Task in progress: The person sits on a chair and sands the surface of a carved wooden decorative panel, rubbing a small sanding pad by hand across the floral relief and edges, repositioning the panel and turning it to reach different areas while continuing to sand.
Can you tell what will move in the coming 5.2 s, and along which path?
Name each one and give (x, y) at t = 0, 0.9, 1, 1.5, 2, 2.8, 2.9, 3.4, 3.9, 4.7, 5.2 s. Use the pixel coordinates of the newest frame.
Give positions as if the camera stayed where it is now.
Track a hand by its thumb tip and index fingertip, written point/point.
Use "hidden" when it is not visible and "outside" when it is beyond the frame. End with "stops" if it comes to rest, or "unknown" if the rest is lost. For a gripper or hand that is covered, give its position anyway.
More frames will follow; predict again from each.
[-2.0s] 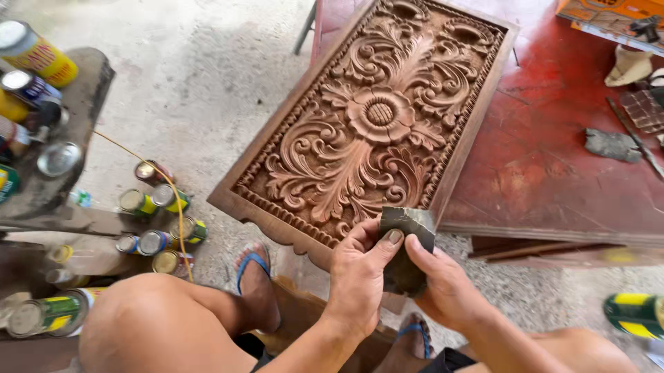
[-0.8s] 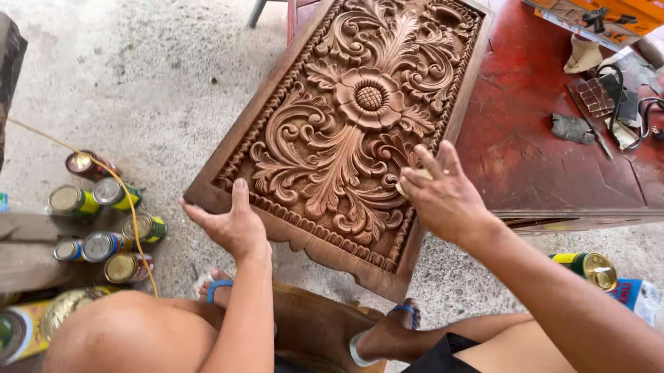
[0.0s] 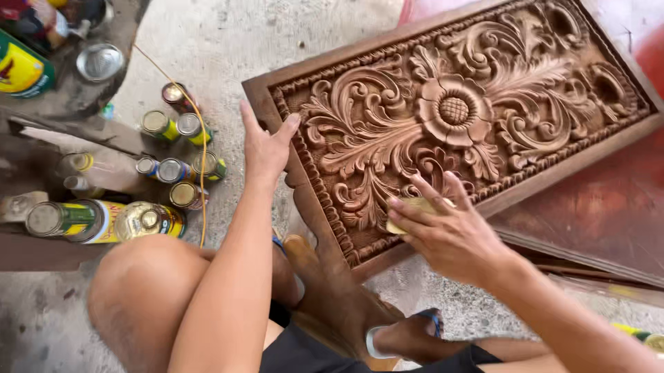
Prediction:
carved wooden panel: (448, 114) (447, 113) (448, 115) (451, 115) (477, 121) (473, 119) (467, 121) (461, 118) (460, 118) (458, 116) (445, 114)
small piece of sandpaper: (410, 214) (430, 204) (396, 189) (407, 216) (385, 198) (383, 220) (365, 213) (404, 205) (446, 199) (433, 185) (383, 207)
left hand: (300, 118)/(240, 100) (307, 136)/(256, 123) (307, 134)/(253, 122) (309, 139)/(262, 113) (399, 211)/(408, 200) (369, 217)/(387, 214) (351, 205)/(361, 204) (382, 215)/(414, 208) (424, 212)/(451, 190) (423, 203)/(457, 191) (405, 228)/(428, 200)
right hand: (421, 234)/(393, 210) (426, 225)/(396, 210) (425, 220)/(392, 204) (431, 233)/(406, 212) (481, 203)/(467, 212) (461, 173)/(481, 157) (461, 172)/(482, 157) (466, 172)/(485, 159) (465, 165)/(482, 152) (480, 163)/(510, 135) (478, 163)/(506, 134)

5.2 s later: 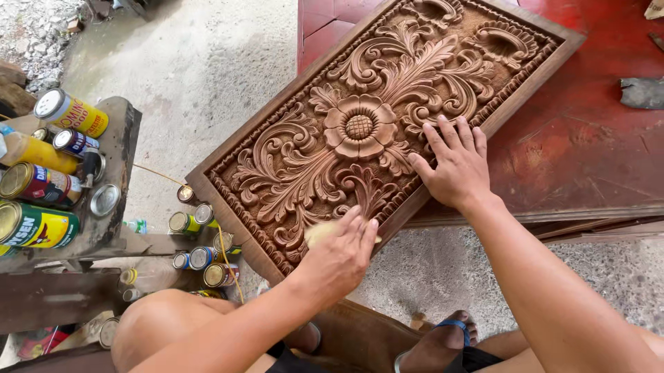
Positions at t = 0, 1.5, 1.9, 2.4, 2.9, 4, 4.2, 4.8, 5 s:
carved wooden panel: (358, 131) (330, 136) (337, 135) (349, 134) (356, 131) stops
small piece of sandpaper: (327, 234) (386, 155) (376, 173) (373, 201) (346, 226) (386, 151) (383, 188) (358, 187) (350, 179)
left hand: (354, 246)/(367, 212) (373, 148)/(381, 140) (328, 203)/(318, 168) (307, 231)/(305, 191) (306, 222)/(305, 190) (321, 236)/(306, 174) (320, 234)/(306, 173) (322, 229)/(311, 172) (320, 228)/(309, 172)
right hand: (412, 158)/(428, 122) (405, 150)/(375, 141) (372, 179)/(367, 164) (381, 202)/(369, 183) (354, 230)/(356, 231) (393, 177)/(365, 175) (385, 200)/(359, 190) (381, 187)/(355, 180) (373, 180)/(350, 180)

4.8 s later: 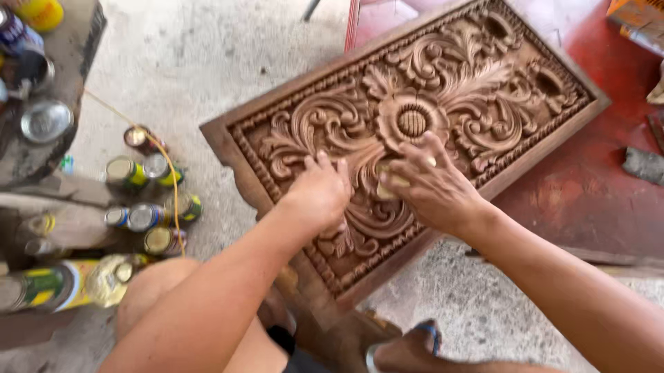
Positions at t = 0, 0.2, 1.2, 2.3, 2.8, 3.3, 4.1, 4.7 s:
small piece of sandpaper: (392, 184) (387, 175) hidden (394, 170) (383, 176) (394, 162) (368, 170) (374, 187)
left hand: (340, 218)/(340, 156) (339, 217)/(340, 155) (335, 206)/(337, 154) (338, 214)/(336, 160) (369, 215)/(346, 163) (377, 164)/(395, 153) (360, 165)/(359, 158) (363, 181)/(360, 179)
right hand: (418, 191)/(390, 177) (412, 182)/(386, 175) (402, 198)/(397, 183) (404, 185)/(379, 169) (404, 184)/(393, 167) (453, 157)/(475, 139) (437, 163)/(466, 141) (438, 161)/(467, 137)

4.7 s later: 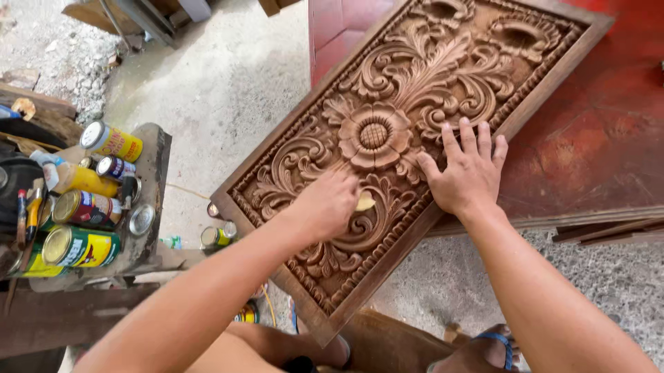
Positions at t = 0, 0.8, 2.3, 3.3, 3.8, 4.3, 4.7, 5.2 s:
carved wooden panel: (373, 139) (374, 140) (343, 142) (367, 139) (374, 139) stops
small piece of sandpaper: (363, 202) (327, 203) (385, 169) (407, 154) (430, 190) (413, 196) (404, 201) (373, 179)
left hand: (348, 200)/(349, 198) (363, 207)/(372, 177) (363, 147)/(369, 133) (337, 242)/(345, 193) (331, 238)/(346, 196) (336, 261)/(338, 199) (336, 262)/(339, 201) (335, 237)/(338, 199)
right hand: (421, 157)/(448, 122) (425, 156)/(450, 122) (414, 139)/(388, 141) (397, 183)/(404, 169) (427, 204)/(414, 190) (434, 205)/(403, 184) (401, 206)/(400, 186) (383, 188)/(360, 178)

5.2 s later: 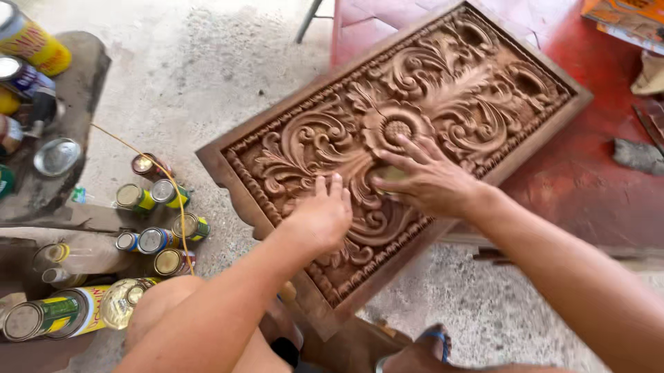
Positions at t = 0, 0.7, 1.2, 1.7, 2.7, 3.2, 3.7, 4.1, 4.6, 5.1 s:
carved wooden panel: (394, 136) (392, 135) (391, 134) (395, 136) (395, 137) (411, 138) (393, 137) stops
small piece of sandpaper: (390, 177) hidden hidden (400, 180) (426, 184) (394, 262) (399, 200) (398, 187) (386, 186) (383, 177)
left hand: (331, 226)/(339, 188) (338, 227)/(344, 195) (343, 227)/(347, 204) (334, 234)/(341, 191) (332, 243)/(339, 189) (392, 234)/(394, 240) (388, 205)/(395, 193) (385, 187)/(387, 177) (381, 183)/(379, 182) (380, 184)/(372, 180)
right hand: (400, 188)/(374, 172) (393, 186)/(377, 176) (389, 190)/(379, 184) (411, 194)/(389, 182) (433, 210)/(417, 189) (419, 226)/(396, 250) (434, 173)/(449, 151) stops

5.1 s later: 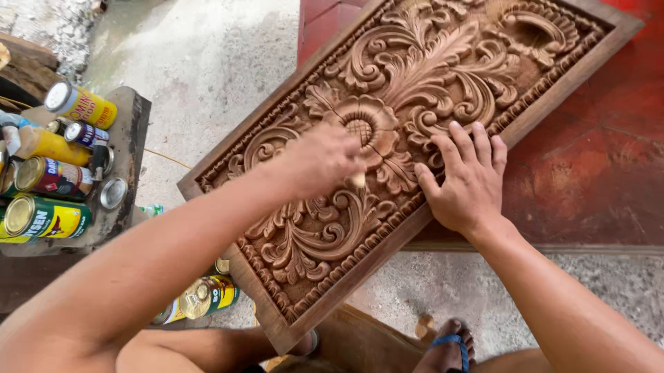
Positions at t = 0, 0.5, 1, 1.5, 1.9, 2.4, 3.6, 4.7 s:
carved wooden panel: (360, 135) (357, 135) (360, 136) (360, 136) (358, 135) (357, 134) (360, 130) (310, 157)
small piece of sandpaper: (356, 178) (326, 175) (351, 189) (384, 190) (341, 200) (341, 216) (392, 229) (475, 157)
left hand: (350, 187)/(346, 182) (345, 188)/(344, 179) (367, 197)/(374, 190) (369, 195)/(375, 187) (360, 213)/(359, 206) (356, 227)/(370, 212) (435, 221)/(436, 192) (349, 304)/(326, 255)
right hand: (420, 167)/(439, 134) (421, 168)/(440, 133) (420, 166)/(439, 132) (422, 167)/(441, 134) (420, 165)/(439, 131) (421, 162)/(440, 129) (475, 190)/(479, 121) (453, 196)/(444, 184)

